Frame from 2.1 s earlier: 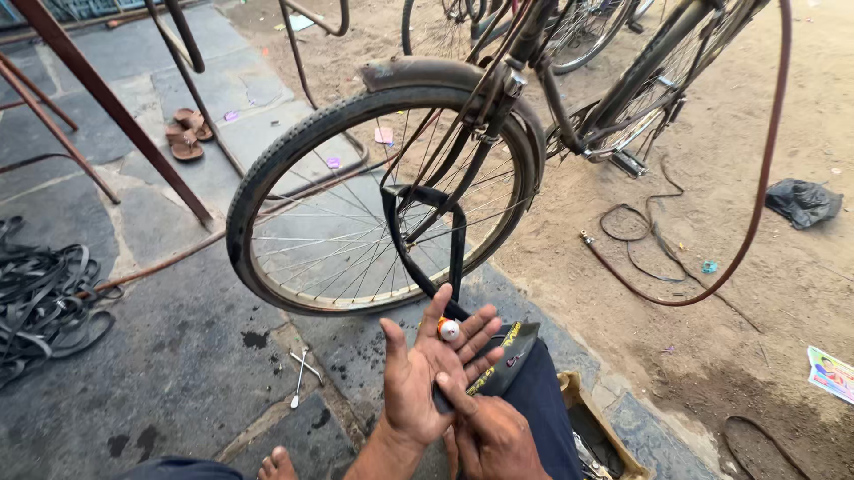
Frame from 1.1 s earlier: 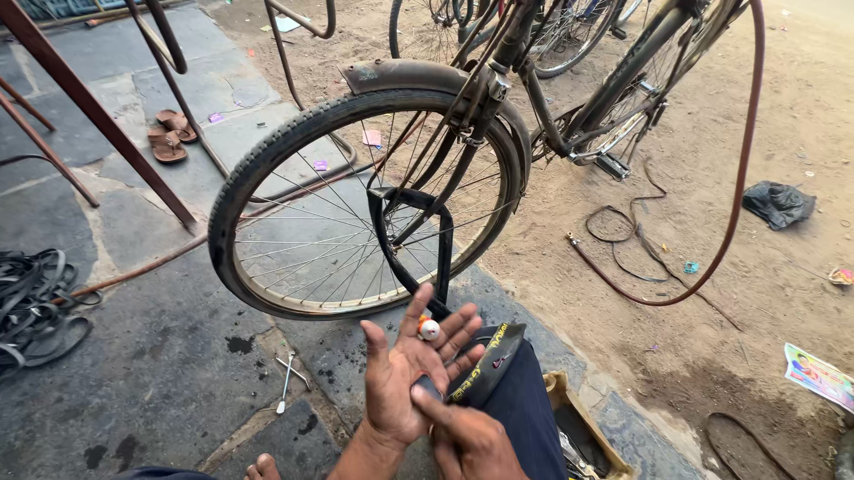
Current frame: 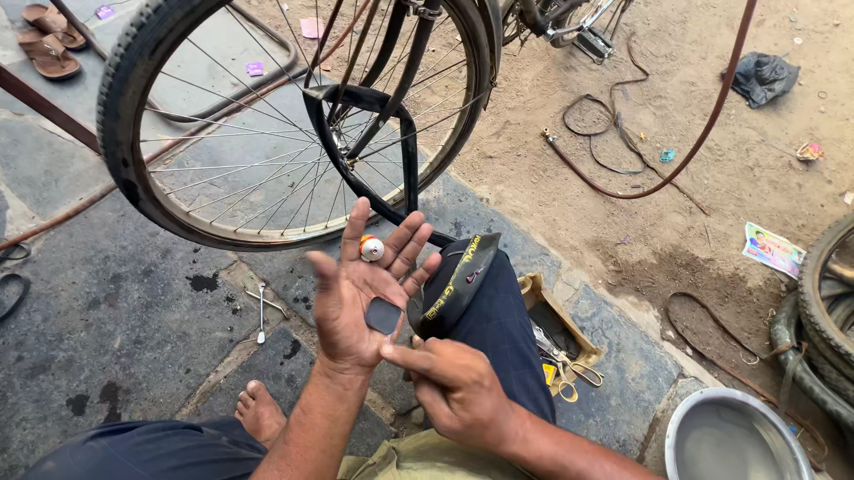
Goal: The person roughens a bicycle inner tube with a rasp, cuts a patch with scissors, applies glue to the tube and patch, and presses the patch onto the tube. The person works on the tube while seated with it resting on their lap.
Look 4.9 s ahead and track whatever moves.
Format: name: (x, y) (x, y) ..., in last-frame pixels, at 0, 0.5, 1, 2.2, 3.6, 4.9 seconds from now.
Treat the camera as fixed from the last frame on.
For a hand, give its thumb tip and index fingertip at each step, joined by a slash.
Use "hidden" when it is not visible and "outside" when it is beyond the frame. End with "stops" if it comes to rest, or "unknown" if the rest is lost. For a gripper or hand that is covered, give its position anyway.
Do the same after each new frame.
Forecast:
small black rubber patch: (383, 316) (415, 325) (481, 335) stops
yellow and red glue tube: (370, 248) (396, 263) (392, 279) (406, 283) stops
left hand: (312, 259)/(365, 200) (412, 270)/(397, 221) (442, 294)/(415, 253) (444, 293)/(427, 258) stops
right hand: (419, 371)/(390, 342) (433, 326)/(444, 312) (520, 317)/(492, 288) (506, 296)/(461, 281) (510, 293)/(462, 273) (508, 293)/(460, 282)

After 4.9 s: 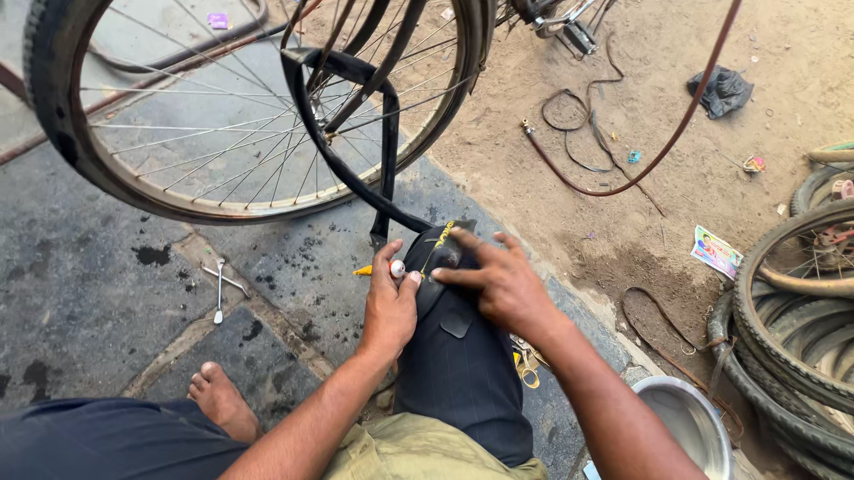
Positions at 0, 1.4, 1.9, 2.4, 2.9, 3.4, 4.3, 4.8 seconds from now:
yellow and red glue tube: (380, 269) (384, 269) (381, 270) (382, 270) (382, 269) (343, 256) (370, 263) (373, 263)
black bicycle inner tube with yellow lettering: (439, 259) (442, 261) (444, 260) (443, 261) (445, 260) (454, 250) stops
left hand: (415, 275)/(396, 243) (415, 274)/(398, 241) (415, 277)/(398, 243) (414, 276)/(395, 242) (414, 276)/(396, 244) (384, 252)/(371, 229) (383, 294)/(381, 227) (404, 299)/(407, 237)
right hand: (483, 282)/(436, 268) (486, 280)/(440, 264) (475, 290)/(432, 277) (488, 278)/(448, 257) (472, 300)/(442, 285) (551, 277)/(547, 258) (417, 281)/(418, 270) (424, 285)/(424, 270)

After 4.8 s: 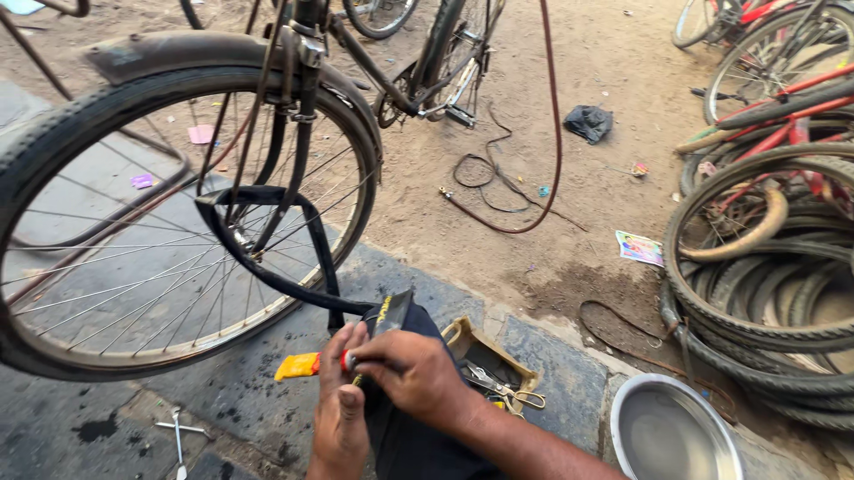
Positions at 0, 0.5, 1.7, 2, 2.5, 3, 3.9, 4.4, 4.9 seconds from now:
yellow and red glue tube: (312, 364) (313, 363) (330, 363) (470, 290) hidden hidden hidden hidden hidden
left hand: (346, 389)/(344, 328) (354, 382)/(342, 324) (388, 401)/(356, 323) (359, 377)/(357, 323) (253, 349)/(298, 312) (181, 364)/(223, 300) (189, 368)/(237, 305) (145, 383)/(214, 298) (171, 373)/(218, 305)
right hand: (364, 368)/(361, 355) (361, 365)/(365, 354) (377, 357)/(375, 331) (491, 287)/(499, 273) (488, 331)/(496, 319) (325, 431)/(281, 392) (332, 425)/(294, 367) (306, 477)/(285, 389) (322, 446)/(294, 376)

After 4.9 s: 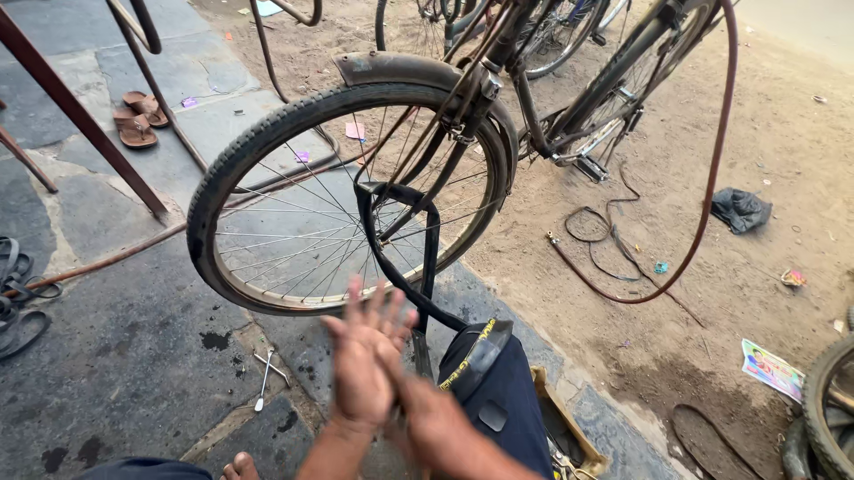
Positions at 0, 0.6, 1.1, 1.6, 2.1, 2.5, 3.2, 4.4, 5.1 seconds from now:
left hand: (317, 317)/(353, 275) (315, 318)/(357, 273) (321, 318)/(370, 282) (282, 315)/(349, 268) (305, 312)/(377, 277) (297, 314)/(368, 273) (324, 318)/(373, 278) (321, 318)/(388, 284) (295, 311)/(371, 274)
right hand: (389, 433)/(388, 359) (385, 416)/(372, 359) (400, 401)/(378, 353) (387, 423)/(375, 369) (387, 416)/(379, 347) (385, 426)/(388, 346) (400, 399)/(380, 353) (393, 409)/(391, 346) (380, 441)/(368, 365)

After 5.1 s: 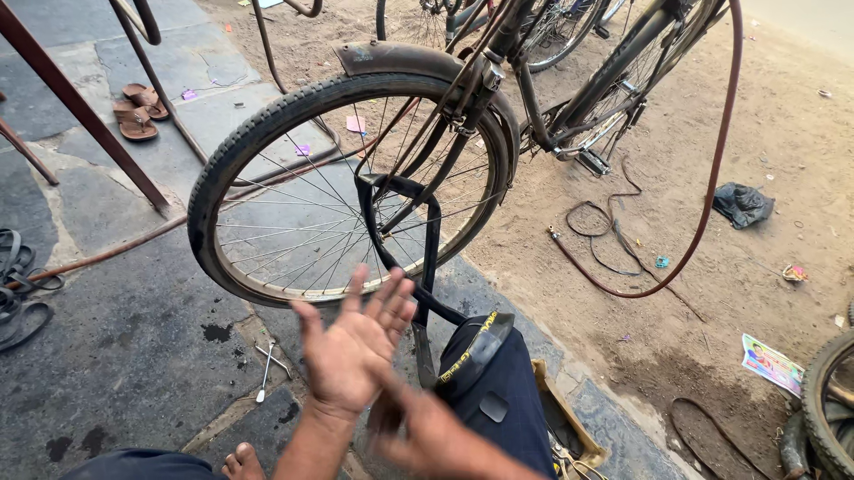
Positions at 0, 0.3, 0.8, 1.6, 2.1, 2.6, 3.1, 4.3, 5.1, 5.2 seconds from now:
small black rubber patch: (491, 408) (491, 408) hidden hidden (503, 357) hidden hidden (540, 361) (525, 359) (518, 357)
black bicycle inner tube with yellow lettering: (476, 351) (476, 351) (476, 351) (476, 351) (476, 351) (476, 351) (476, 351) (496, 347) stops
left hand: (295, 303)/(371, 266) (276, 305)/(344, 252) (379, 318)/(395, 296) (262, 296)/(316, 317) (367, 308)/(376, 316) (428, 347)/(424, 349) (436, 350)/(431, 355) (466, 387)/(463, 355) (461, 379)/(453, 364) (461, 378)/(452, 368)
right hand: (381, 434)/(369, 358) (377, 467)/(376, 390) (467, 384)/(462, 308) (471, 431)/(482, 389) (512, 373)/(511, 354) (473, 474)/outside (467, 470)/outside (549, 365)/(550, 354) (535, 359)/(536, 354) (530, 357)/(530, 353)

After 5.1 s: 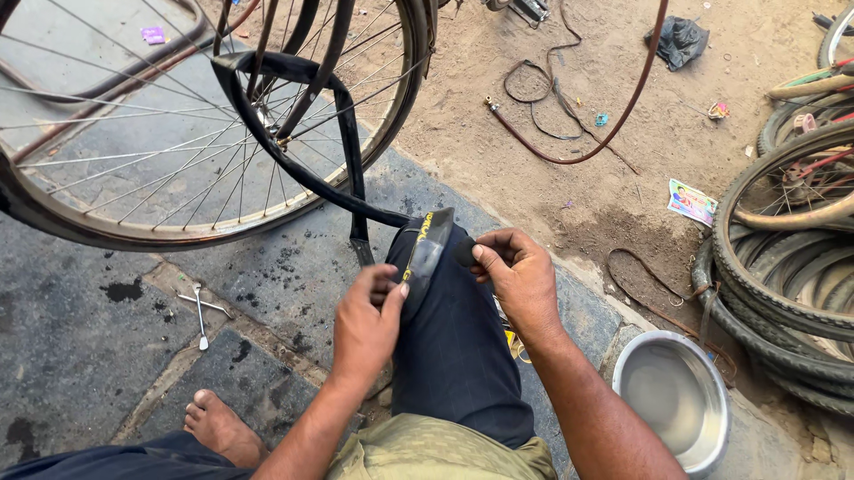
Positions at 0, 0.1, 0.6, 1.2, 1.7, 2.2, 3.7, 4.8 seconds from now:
small black rubber patch: (467, 252) (460, 251) (448, 241) (429, 257) (450, 238) (425, 259) (426, 255) hidden
black bicycle inner tube with yellow lettering: (426, 256) (425, 254) (423, 255) (423, 255) (426, 254) (422, 255) (425, 253) (352, 262)
left hand: (403, 287)/(393, 272) (404, 284)/(393, 275) (408, 279)/(408, 287) (410, 281)/(411, 288) (409, 281)/(410, 288) (410, 281)/(411, 287) (412, 280)/(411, 287) (337, 265)/(333, 256)
right hand: (478, 250)/(478, 245) (472, 249)/(472, 244) (458, 235)/(459, 230) (440, 247)/(440, 245) (461, 231)/(461, 227) (435, 249)/(434, 246) (425, 249)/(446, 210) (478, 333)/(481, 320)

